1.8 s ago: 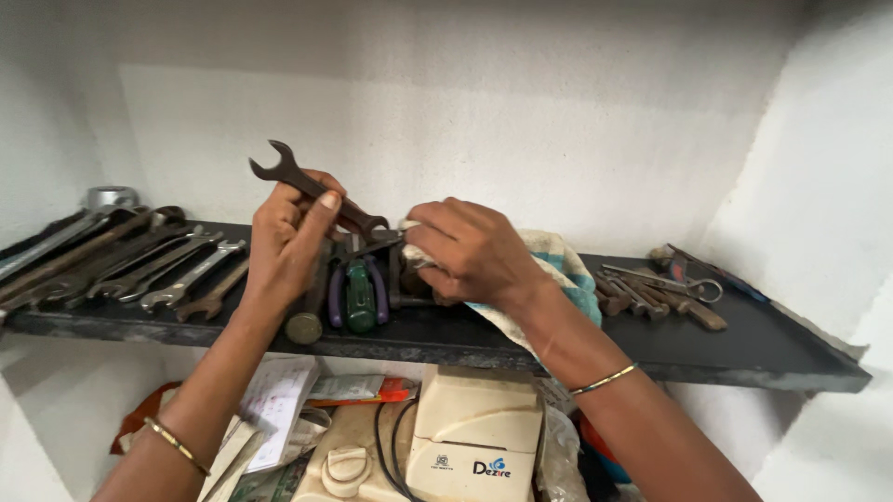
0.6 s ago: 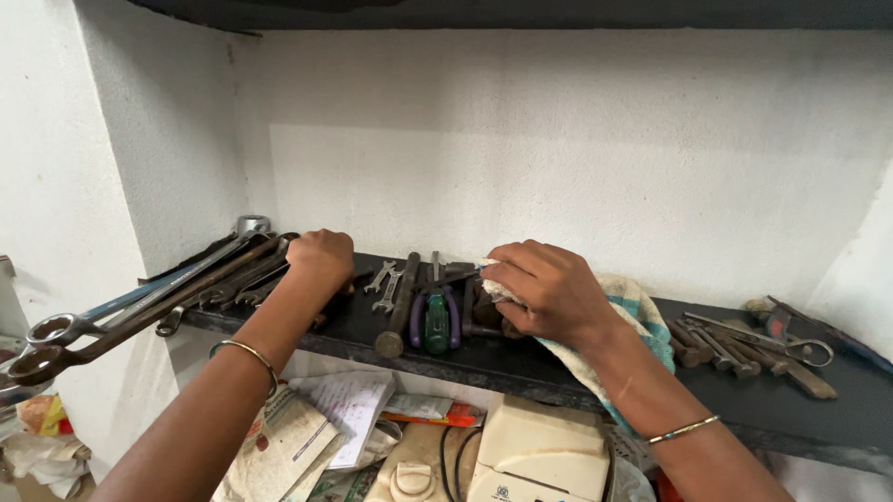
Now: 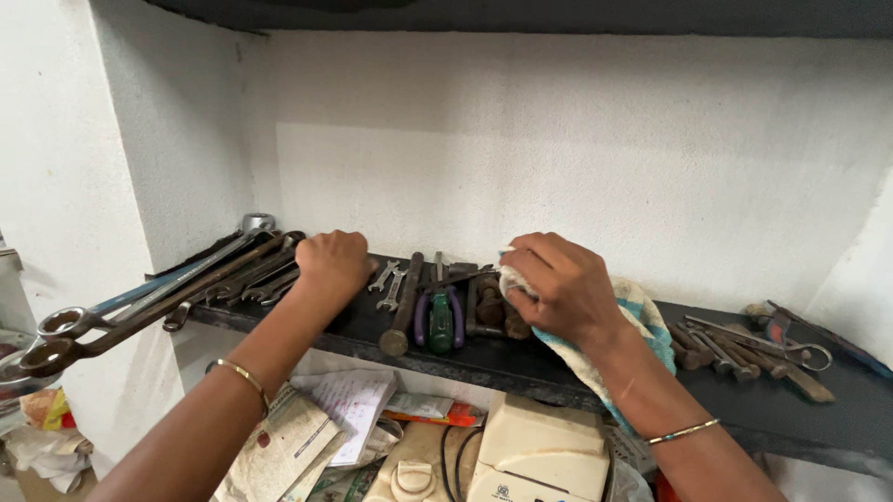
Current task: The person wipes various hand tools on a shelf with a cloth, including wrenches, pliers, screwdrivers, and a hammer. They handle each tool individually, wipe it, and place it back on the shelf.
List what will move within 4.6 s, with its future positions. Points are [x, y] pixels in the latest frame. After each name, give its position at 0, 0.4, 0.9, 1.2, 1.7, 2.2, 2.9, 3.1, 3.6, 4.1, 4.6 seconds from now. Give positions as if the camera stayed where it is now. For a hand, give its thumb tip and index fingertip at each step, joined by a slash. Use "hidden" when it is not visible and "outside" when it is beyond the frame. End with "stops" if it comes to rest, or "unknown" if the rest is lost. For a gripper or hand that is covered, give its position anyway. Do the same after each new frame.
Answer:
blue and white striped cloth: [614, 337] [593, 310] [662, 334] [701, 361] [690, 372] [669, 390] [693, 375] [695, 383] [691, 380] [671, 360] [675, 360]
dark steel chisel rod: [403, 303] [403, 303] [403, 303] [429, 280] [434, 283] [422, 300] [399, 293] [398, 298] [389, 301] [503, 256] [591, 299]
purple-handled pliers: [438, 310] [438, 310] [438, 310] [470, 306] hidden hidden [462, 315] stops
green-handled screwdriver: [440, 312] [440, 312] [440, 312] [468, 306] [459, 278] [451, 290] [476, 313] stops
large rusty bolt: [513, 315] [513, 315] [513, 315] [513, 315] [559, 314] [553, 314] [576, 344] stops
left hand: [379, 272]/[351, 265] [449, 371]/[436, 273] [473, 366]/[485, 294] [494, 352]/[501, 286] [536, 348]/[525, 304] [548, 333]/[533, 298] [472, 354]/[441, 306] [417, 341]/[440, 304] [387, 284]/[376, 270] [469, 239]/[447, 238] [573, 279]/[558, 258]
right hand: [513, 282]/[510, 267] [609, 227]/[603, 216] [716, 244]/[719, 232] [756, 254]/[756, 240] [695, 276]/[708, 266] [593, 293]/[601, 289] [571, 328]/[577, 312] [576, 323]/[582, 308] [626, 298]/[629, 290] [687, 327]/[688, 311] [654, 321]/[653, 307]

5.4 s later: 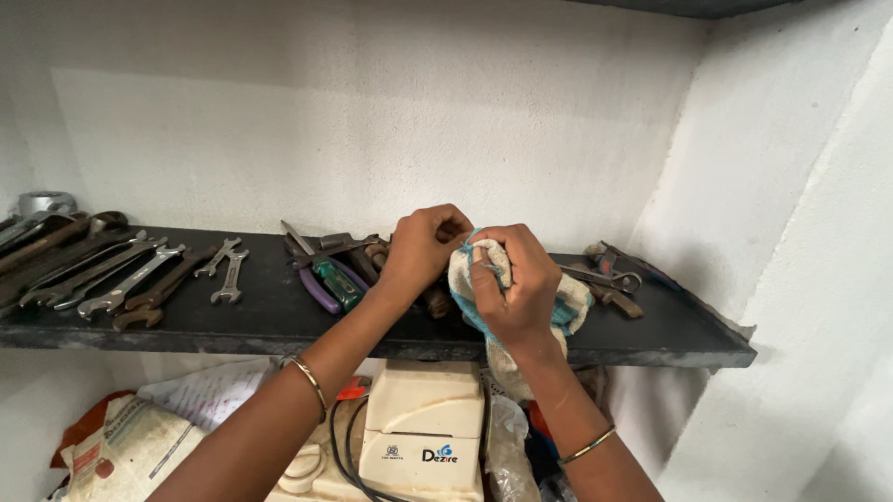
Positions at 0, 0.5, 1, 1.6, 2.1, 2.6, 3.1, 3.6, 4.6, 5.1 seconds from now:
blue and white striped cloth: [509, 304] [509, 306] [510, 307] [512, 314] [519, 316] [513, 314] [513, 311] [518, 310] [430, 304] [436, 303]
dark steel chisel rod: [452, 237] [430, 247] [402, 260] stops
small silver open-end wrench: [230, 276] [230, 276] [230, 276] [229, 263] [257, 254] [244, 225] [268, 198] [288, 185] [317, 219] [319, 230]
left hand: [468, 237]/[466, 232] [464, 241]/[458, 239] [430, 219]/[422, 220] [252, 303]/[221, 292] [231, 275]/[222, 267] [222, 232]/[222, 243] [258, 206]/[261, 222] [268, 194]/[257, 205] [299, 218]/[301, 221] [310, 224]/[298, 246]
right hand: [477, 252]/[476, 240] [479, 251]/[478, 241] [478, 252]/[478, 244] [459, 262]/[460, 250] [454, 269]/[455, 256] [454, 268]/[454, 254] [453, 268]/[454, 254] [445, 251]/[443, 237] [355, 211]/[343, 200] [326, 237]/[330, 233]

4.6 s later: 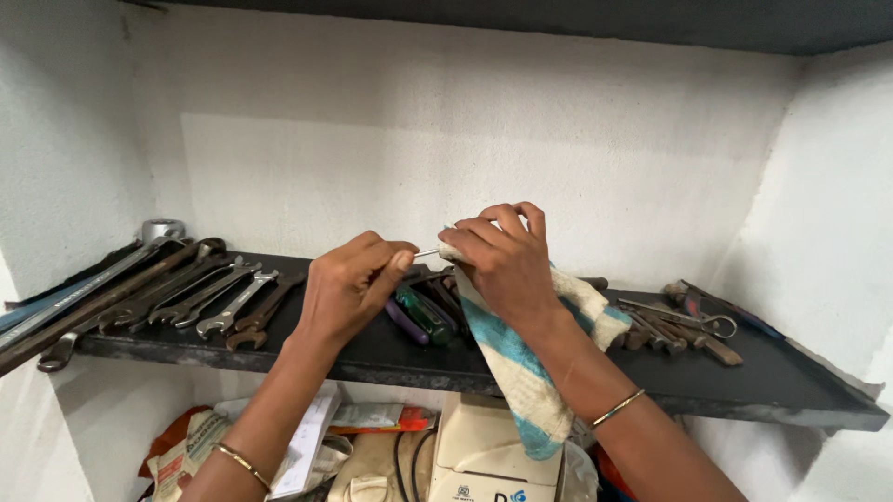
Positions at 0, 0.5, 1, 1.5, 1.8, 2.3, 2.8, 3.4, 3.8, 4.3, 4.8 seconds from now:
left hand: [409, 253]/[406, 254] [414, 258]/[396, 278] [419, 266]/[401, 257] [423, 272]/[411, 265] [429, 277]/[413, 277] [384, 248]/[379, 264] [421, 272]/[410, 280] [404, 262]/[390, 263] [409, 258]/[397, 252] [414, 267]/[408, 262] [404, 269]/[399, 279]
right hand: [454, 246]/[444, 235] [426, 270]/[430, 266] [444, 249]/[441, 240] [444, 262]/[446, 255] [434, 272]/[437, 267] [468, 251]/[450, 237] [431, 271]/[436, 265] [465, 248]/[457, 223] [424, 278]/[417, 234] [464, 251]/[448, 241] [459, 253]/[447, 244]

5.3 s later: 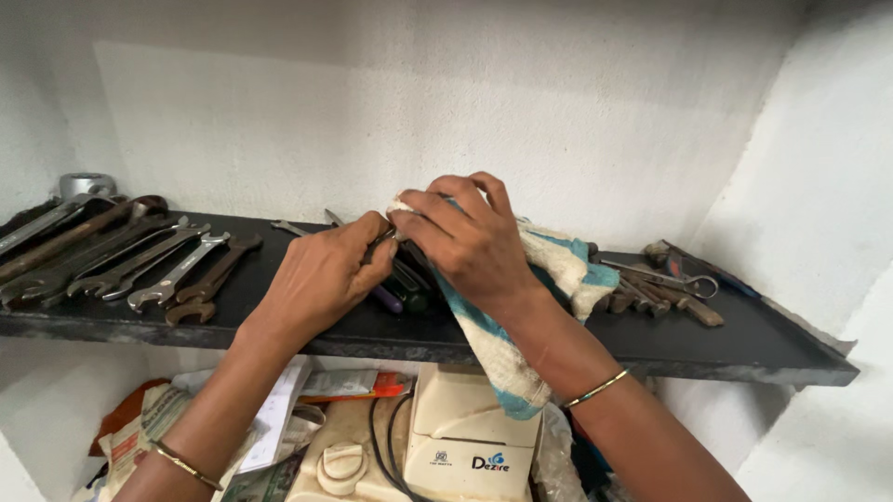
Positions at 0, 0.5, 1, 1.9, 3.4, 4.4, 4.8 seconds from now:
small silver open-end wrench: [388, 233] [402, 225] [388, 208] [258, 282] stops
left hand: [390, 247]/[374, 243] [382, 248]/[368, 246] [363, 231]/[348, 237] [271, 287]/[241, 305] [212, 285]/[182, 274] [283, 273]/[249, 309] [254, 272]/[251, 300]
right hand: [409, 225]/[401, 216] [442, 197]/[431, 180] [465, 190]/[461, 164] [454, 204]/[448, 175] [459, 206]/[449, 179] stops

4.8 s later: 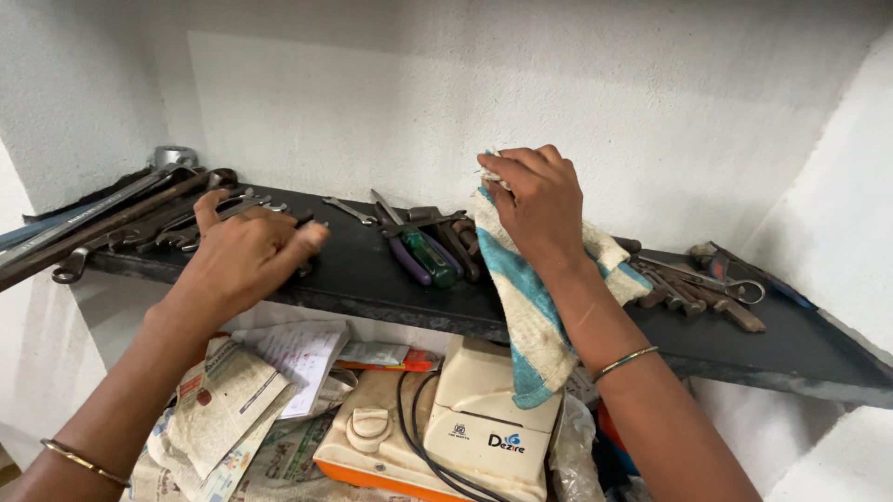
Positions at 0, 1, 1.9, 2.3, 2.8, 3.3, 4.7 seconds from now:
thin dark wrench: [424, 223] [424, 223] [424, 223] [433, 219] [432, 226] [417, 187] [439, 198]
left hand: [311, 228]/[306, 255] [298, 258]/[297, 250] [418, 214]/[393, 228] [423, 227]/[407, 221] [414, 224]/[401, 224] [417, 190]/[402, 192] [434, 207]/[420, 207]
right hand: [488, 187]/[481, 161] [489, 187]/[481, 161] [483, 186]/[481, 162] [479, 190]/[476, 168] [474, 194]/[473, 173] [447, 211]/[435, 182] [465, 197]/[453, 188]

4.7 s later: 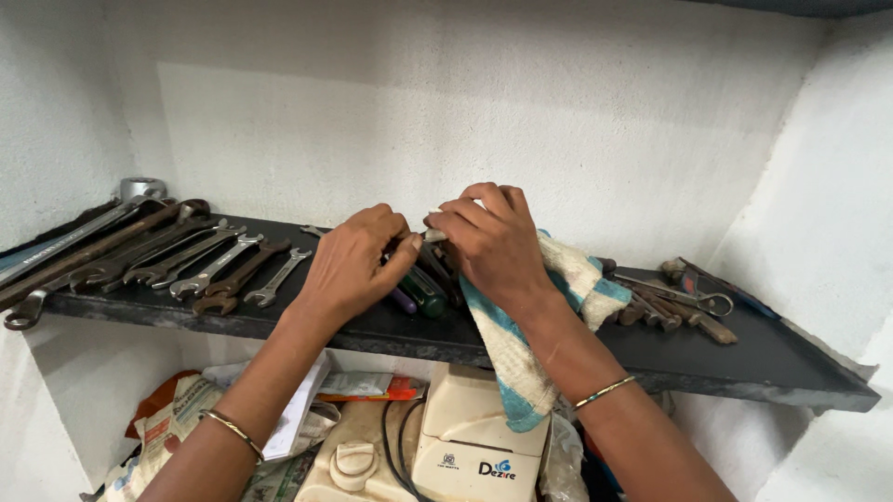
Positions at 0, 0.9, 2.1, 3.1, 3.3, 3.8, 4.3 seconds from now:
thin dark wrench: [423, 237] [423, 237] [420, 232] [415, 241] [397, 265] [282, 255] hidden
left hand: [416, 240]/[402, 240] [423, 242]/[408, 242] [411, 242]/[398, 245] [398, 254]/[384, 245] [413, 263]/[399, 250] [299, 264]/[278, 231] [288, 279]/[267, 253]
right hand: [446, 229]/[433, 220] [447, 231]/[431, 223] [450, 212]/[445, 199] [440, 224]/[433, 212] stops

